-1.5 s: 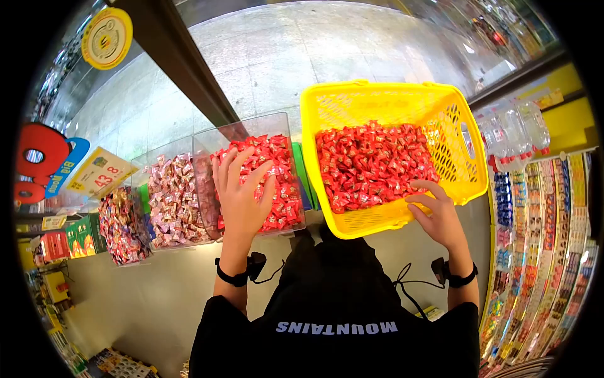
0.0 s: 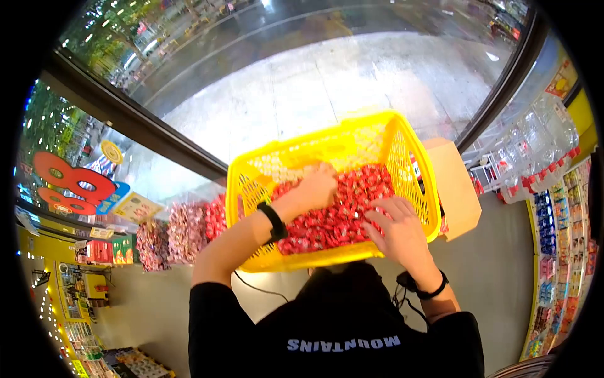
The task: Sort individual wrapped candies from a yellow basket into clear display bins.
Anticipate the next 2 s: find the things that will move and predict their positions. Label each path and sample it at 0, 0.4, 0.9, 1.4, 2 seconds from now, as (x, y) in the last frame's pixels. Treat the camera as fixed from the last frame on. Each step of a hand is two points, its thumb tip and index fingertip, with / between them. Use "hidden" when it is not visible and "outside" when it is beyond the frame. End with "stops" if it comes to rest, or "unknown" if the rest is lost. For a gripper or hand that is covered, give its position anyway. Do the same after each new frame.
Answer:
handful of red wrapped candies: hidden (313, 222) (260, 244) (200, 219) hidden
left hand: (332, 195)/(327, 192) (306, 236)/(302, 230) (262, 259)/(260, 250) (210, 217)/(205, 219) (213, 205)/(212, 199)
right hand: (368, 226)/(371, 216) (323, 245)/(324, 235) (269, 261)/(266, 255) (267, 247)/(264, 242) (269, 243)/(267, 239)

